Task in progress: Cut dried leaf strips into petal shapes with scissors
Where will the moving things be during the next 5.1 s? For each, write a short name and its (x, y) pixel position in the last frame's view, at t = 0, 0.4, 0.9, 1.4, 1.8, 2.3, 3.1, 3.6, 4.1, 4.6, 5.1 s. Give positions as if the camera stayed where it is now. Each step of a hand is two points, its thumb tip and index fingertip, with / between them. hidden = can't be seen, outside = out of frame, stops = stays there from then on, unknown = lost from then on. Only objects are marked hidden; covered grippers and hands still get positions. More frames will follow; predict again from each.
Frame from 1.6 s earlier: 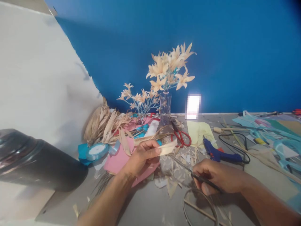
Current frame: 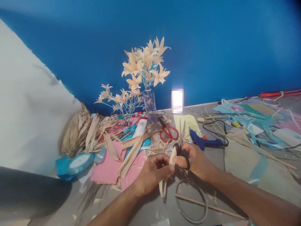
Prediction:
black-handled scissors: (181, 148) (179, 152) (180, 144) (184, 139) (190, 135) (180, 150) (181, 162) (180, 169) (181, 169) (178, 160) (176, 157)
small pale dried leaf piece: (170, 162) (171, 162) (168, 159) (168, 159) (169, 162) (170, 160) (156, 162) (155, 164) (156, 163) (154, 156) (153, 148)
left hand: (177, 167)/(170, 168) (176, 168)/(172, 172) (172, 165)/(166, 169) (171, 165)/(165, 169) (173, 168)/(167, 171) (172, 164)/(168, 167) (155, 160)/(153, 163) (155, 161)/(152, 162) (156, 161)/(153, 161) (154, 155)/(151, 159) (157, 153)/(154, 153)
right hand: (174, 160)/(177, 158) (173, 167)/(174, 162) (174, 159)/(176, 156) (177, 154)/(176, 149) (179, 145)/(181, 145) (172, 165)/(173, 157) (186, 174)/(185, 179) (187, 187)/(192, 186) (184, 185)/(194, 184) (177, 173)/(188, 178) (173, 170)/(179, 170)

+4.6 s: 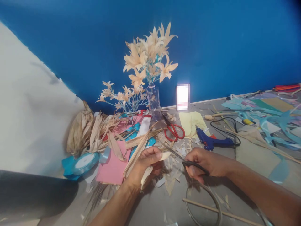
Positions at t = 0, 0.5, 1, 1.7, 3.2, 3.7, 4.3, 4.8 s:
black-handled scissors: (186, 162) (184, 158) (185, 164) (185, 173) (179, 168) (180, 170) (179, 168) (188, 150)
small pale dried leaf piece: (161, 158) (160, 149) (166, 150) (165, 165) (157, 150) (157, 152) (160, 154) (175, 164)
left hand: (161, 156)/(158, 160) (164, 154)/(160, 154) (167, 156)/(161, 156) (169, 159)/(164, 163) (160, 150)/(156, 154) (162, 153)/(158, 156) (163, 155)/(158, 157) (177, 165)/(173, 165)
right hand: (186, 176)/(198, 181) (182, 173)/(187, 172) (184, 182)/(194, 178) (190, 187)/(203, 179) (175, 181)/(190, 183) (179, 185)/(194, 192) (179, 179)/(191, 189) (181, 167)/(182, 162)

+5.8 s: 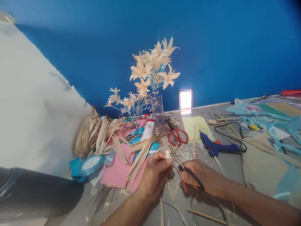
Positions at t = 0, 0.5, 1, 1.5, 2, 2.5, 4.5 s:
black-handled scissors: (182, 168) (182, 173) (184, 159) (191, 157) (195, 157) (195, 157) (212, 128)
small pale dried leaf piece: (168, 156) (167, 157) (171, 161) (181, 173) (182, 173) (181, 172) hidden
left hand: (173, 161)/(168, 164) (172, 162)/(166, 164) (174, 165)/(170, 166) (187, 177)/(179, 176) (184, 177)/(182, 173) (180, 174)/(181, 170) unknown
right hand: (180, 177)/(188, 191) (179, 186)/(193, 196) (177, 170)/(188, 179) (183, 175)/(185, 169) (183, 174)/(187, 169) (181, 173)/(187, 167) (202, 131)/(203, 133)

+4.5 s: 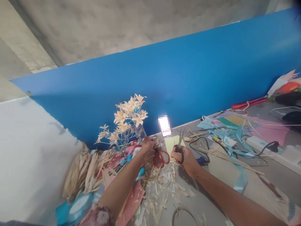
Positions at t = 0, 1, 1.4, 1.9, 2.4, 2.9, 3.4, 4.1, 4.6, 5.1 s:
black-handled scissors: (179, 148) (172, 166) (172, 166) (171, 173) (170, 174) (169, 174) (159, 172) (149, 164) (149, 166) (146, 168)
wide dried corn husk: (127, 186) (127, 186) (127, 186) (127, 186) (127, 186) (130, 174) (126, 188) (139, 184) (143, 190) (136, 192)
narrow dried husk strip: hidden hidden hidden hidden hidden hidden hidden (120, 196) (118, 195) (112, 194)
right hand: (171, 153)/(174, 153) (167, 173)/(170, 172) (166, 173)/(168, 171) (167, 180)/(169, 178) (166, 181)/(169, 180) (166, 181)/(169, 181) (156, 190)/(157, 182) (142, 174)/(146, 172) (147, 179)/(148, 175) (140, 179)/(145, 178)

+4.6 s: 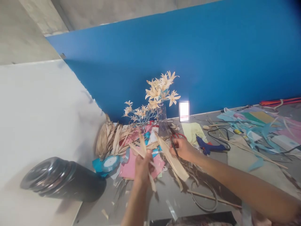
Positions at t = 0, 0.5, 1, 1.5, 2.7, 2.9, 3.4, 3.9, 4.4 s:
black-handled scissors: (173, 143) (172, 144) (180, 145) (187, 140) (186, 146) (186, 152) (179, 150) (180, 146) hidden
wide dried corn husk: (173, 159) (169, 160) (175, 158) (187, 155) (179, 156) (186, 156) (181, 156) (181, 154) (186, 153)
narrow dried husk strip: (147, 160) (140, 159) (133, 158) stops
right hand: (171, 152)/(172, 150) (167, 151)/(170, 152) (175, 152)/(177, 153) (181, 147)/(187, 149) (180, 151)/(184, 156) (185, 155)/(179, 159) (190, 154)/(178, 156) (183, 153)/(182, 151) (180, 139)/(182, 144)

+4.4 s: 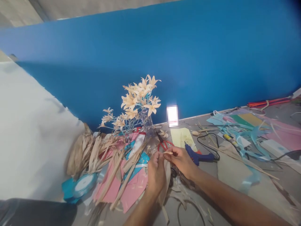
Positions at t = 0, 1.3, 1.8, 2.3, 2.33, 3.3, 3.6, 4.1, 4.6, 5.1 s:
wide dried corn husk: (166, 176) (143, 191) (143, 186) (145, 177) (145, 176) (149, 181) (147, 184) (142, 189) (151, 191) (153, 190)
left hand: (162, 153)/(165, 162) (147, 167)/(146, 172) (143, 164)/(142, 170) (143, 157)/(143, 165) (144, 157)/(143, 165) (152, 161)/(151, 170) unknown
right hand: (163, 153)/(167, 158) (170, 179)/(171, 175) (167, 172)/(169, 173) (169, 171)/(165, 178) (170, 170)/(166, 178) (170, 176)/(169, 184) (168, 184)/(172, 184) (166, 184)/(173, 186) (168, 185)/(167, 187) (162, 185)/(172, 188)

